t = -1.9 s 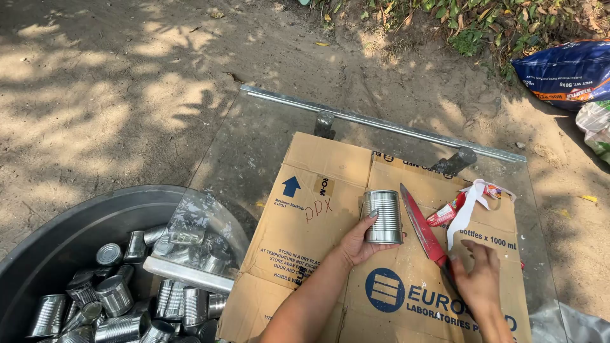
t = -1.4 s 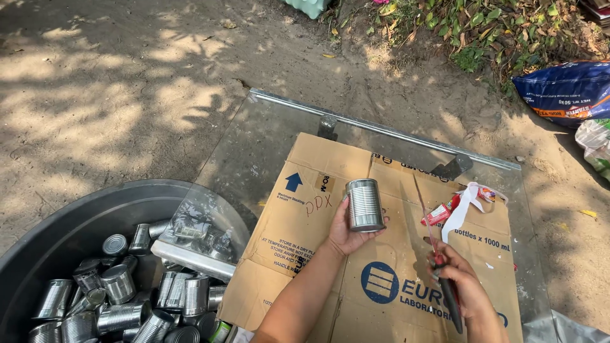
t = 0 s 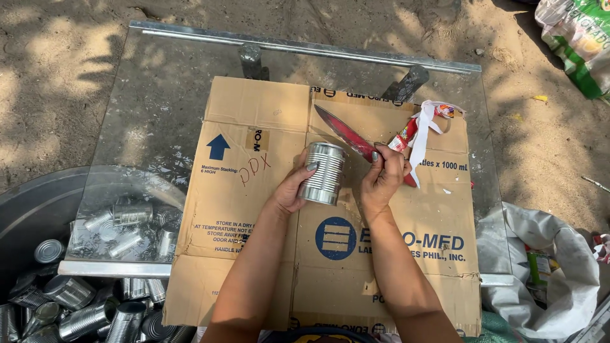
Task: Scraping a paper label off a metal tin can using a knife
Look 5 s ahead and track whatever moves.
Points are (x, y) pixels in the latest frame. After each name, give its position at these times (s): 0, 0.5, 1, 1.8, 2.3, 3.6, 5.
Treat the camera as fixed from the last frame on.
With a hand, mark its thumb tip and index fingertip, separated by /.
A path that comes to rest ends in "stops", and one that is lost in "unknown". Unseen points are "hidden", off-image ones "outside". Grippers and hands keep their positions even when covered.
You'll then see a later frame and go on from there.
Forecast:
silver ribbed tin can: (322, 173) (322, 173) (321, 181) (323, 148) (318, 151) (319, 153) (321, 155)
red kitchen knife: (370, 152) (359, 147) (358, 152) (362, 112) (350, 117) (351, 124) (353, 128)
left hand: (315, 166)/(317, 147) (312, 158)/(329, 163) (313, 170)/(323, 171) (308, 126)/(327, 132) (305, 130)/(318, 135) (309, 131)/(323, 138) (310, 130)/(327, 138)
right hand: (376, 150)/(375, 144) (366, 154)/(347, 141) (354, 161)/(344, 145) (357, 125)/(356, 104) (333, 135)/(343, 114) (335, 137)/(339, 120) (334, 141)/(345, 122)

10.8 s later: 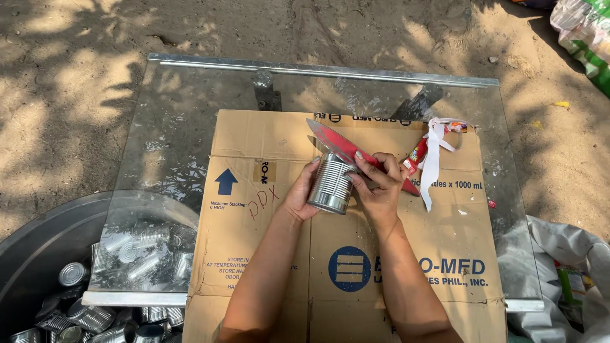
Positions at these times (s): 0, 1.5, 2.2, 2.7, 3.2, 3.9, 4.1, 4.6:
red kitchen knife: (365, 158) (366, 152) (364, 160) (367, 161) (369, 162) (374, 151) (380, 168) (390, 169)
left hand: (318, 157)/(332, 161) (320, 159)/(332, 165) (322, 161)/(334, 168) (325, 162)/(334, 167) (326, 162)/(337, 168) (318, 155)/(334, 154) (312, 154)/(330, 148) (329, 171)/(333, 148)
right hand: (344, 176)/(354, 155) (342, 179)/(358, 150) (344, 179)/(353, 158) (348, 178)/(354, 157) (349, 179)/(356, 159) (361, 156)/(365, 141) (359, 161)/(362, 154) (347, 169)/(360, 138)

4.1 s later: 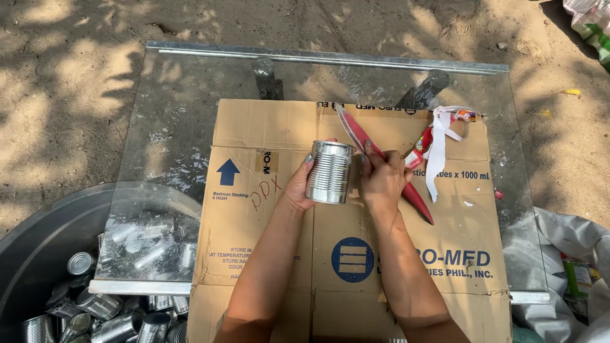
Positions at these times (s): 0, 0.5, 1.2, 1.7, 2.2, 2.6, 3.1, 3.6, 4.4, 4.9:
silver ribbed tin can: (329, 172) (340, 176) (338, 175) (341, 171) (332, 173) (334, 177) (333, 182) (331, 184) (332, 184) (336, 185)
left hand: (314, 152)/(332, 145) (331, 168)/(336, 145) (330, 167)/(334, 145) (325, 153)/(344, 155) (320, 155)/(337, 158) (324, 157)/(339, 162) (326, 158)/(340, 165) (326, 158)/(340, 166) (328, 159)/(341, 165) (331, 164)/(346, 165)
right hand: (362, 157)/(365, 150) (349, 166)/(363, 134) (353, 162)/(360, 138) (379, 156)/(389, 141) (389, 165)/(391, 156) (355, 173)/(366, 142) (343, 182)/(352, 151) (343, 184)/(353, 153) (343, 180)/(353, 153) (347, 186)/(358, 153)

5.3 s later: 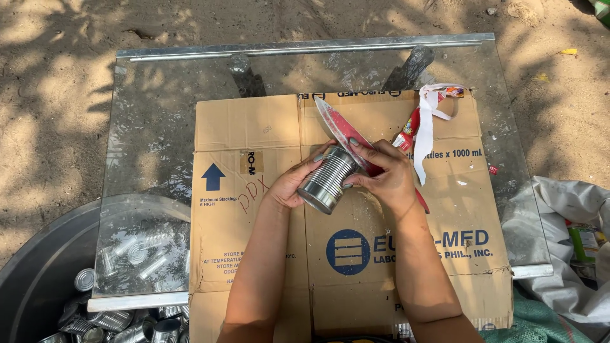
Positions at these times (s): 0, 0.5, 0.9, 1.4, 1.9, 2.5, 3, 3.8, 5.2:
silver ribbed tin can: (328, 180) (326, 183) (316, 160) (313, 157) (324, 163) (324, 165) stops
red kitchen knife: (371, 154) (366, 161) (364, 154) (340, 141) (348, 132) (348, 133) (351, 137) (350, 136) (352, 142)
left hand: (322, 159)/(333, 140) (322, 160)/(331, 148) (301, 142)/(328, 144) (294, 141)/(316, 140) (306, 139)/(328, 146) (309, 146)/(327, 150) stops
right hand: (341, 183)/(349, 144) (342, 186)/(342, 155) (376, 153)/(352, 138) (311, 191)/(314, 133) (318, 194)/(325, 124) (318, 183)/(324, 126) (321, 169)/(325, 130) (316, 176)/(329, 125) (321, 176)/(329, 132)

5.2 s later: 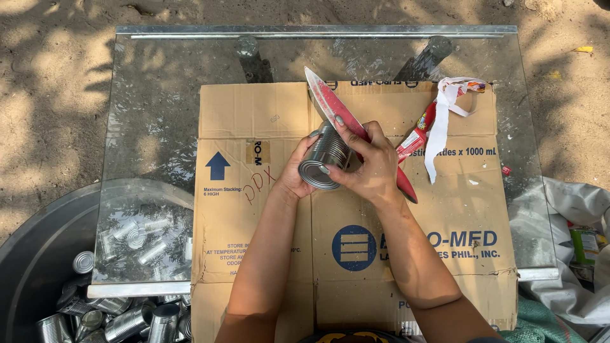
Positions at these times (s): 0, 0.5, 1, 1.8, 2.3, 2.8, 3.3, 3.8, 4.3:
right hand: (326, 169)/(337, 122) (326, 168)/(334, 126) (324, 172)/(341, 117) (322, 175)/(346, 112) (326, 201)/(339, 119) (325, 185)/(335, 123) (326, 177)/(333, 128) (325, 175)/(337, 122) (327, 171)/(334, 126)

